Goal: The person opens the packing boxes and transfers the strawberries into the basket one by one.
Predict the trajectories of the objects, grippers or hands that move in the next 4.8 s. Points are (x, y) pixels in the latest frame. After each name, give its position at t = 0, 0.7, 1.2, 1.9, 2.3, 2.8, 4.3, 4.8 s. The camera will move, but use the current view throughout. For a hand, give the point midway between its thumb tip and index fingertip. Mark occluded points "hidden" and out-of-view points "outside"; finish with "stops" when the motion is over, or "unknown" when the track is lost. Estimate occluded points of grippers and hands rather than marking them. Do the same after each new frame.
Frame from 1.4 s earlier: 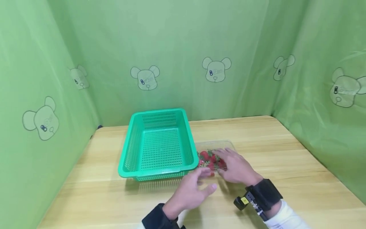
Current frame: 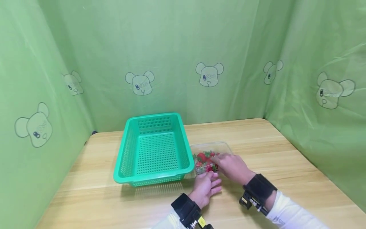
left hand: (223, 171) (225, 172) (224, 171) (227, 177) (225, 187) (175, 156) (130, 164) (130, 165)
right hand: (223, 162) (228, 145) (226, 129) (222, 131) (220, 136) (215, 147) (212, 160) (213, 160)

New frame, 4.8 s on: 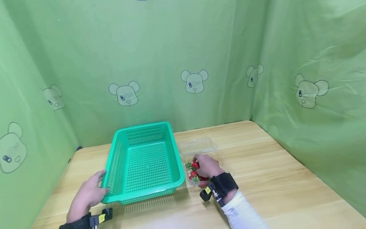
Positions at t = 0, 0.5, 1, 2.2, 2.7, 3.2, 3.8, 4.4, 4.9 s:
large round red strawberry: (194, 165) (195, 164) (195, 161) (196, 158) (196, 156) (196, 155) (195, 155) (193, 154) (189, 152)
right hand: (204, 166) (204, 163) (203, 162) (203, 158) (202, 156) (202, 155) (201, 154) (200, 153) (196, 152)

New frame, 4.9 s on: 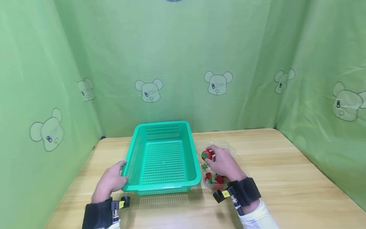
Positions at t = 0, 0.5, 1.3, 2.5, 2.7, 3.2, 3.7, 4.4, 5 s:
large round red strawberry: (207, 155) (204, 154) (199, 153) (191, 155) (189, 156) (185, 160) (181, 163) (177, 166) (177, 166)
right hand: (213, 155) (211, 154) (207, 152) (198, 157) (196, 158) (192, 161) (189, 164) (188, 164) (192, 160)

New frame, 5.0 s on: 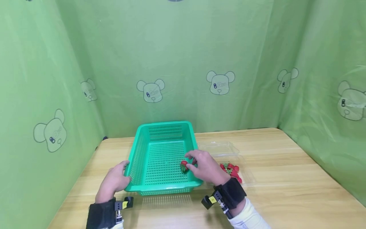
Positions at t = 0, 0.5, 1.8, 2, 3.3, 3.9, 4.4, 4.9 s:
right hand: (194, 161) (200, 157) (212, 156) (213, 158) (217, 173) stops

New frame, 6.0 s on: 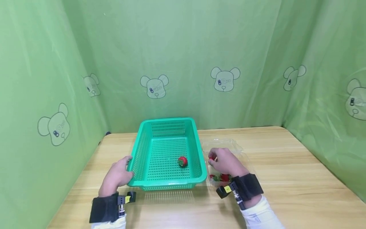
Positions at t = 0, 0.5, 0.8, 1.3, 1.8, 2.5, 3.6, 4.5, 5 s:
red strawberry with green leaves: (213, 158) (212, 155) (212, 154) (210, 153) (206, 155) (199, 157) (193, 160) (184, 177) (184, 177)
right hand: (217, 159) (216, 156) (216, 155) (214, 154) (210, 155) (203, 158) (197, 161) (210, 154) (217, 154)

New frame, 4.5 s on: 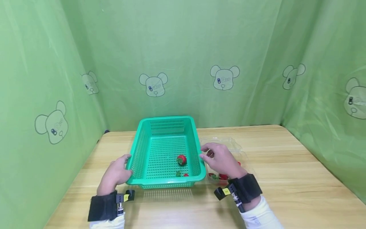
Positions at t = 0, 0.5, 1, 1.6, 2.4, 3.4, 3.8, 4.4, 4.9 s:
right hand: (209, 153) (216, 152) (222, 155) (229, 162) (231, 168) (228, 167) (229, 165) (229, 164) (227, 161)

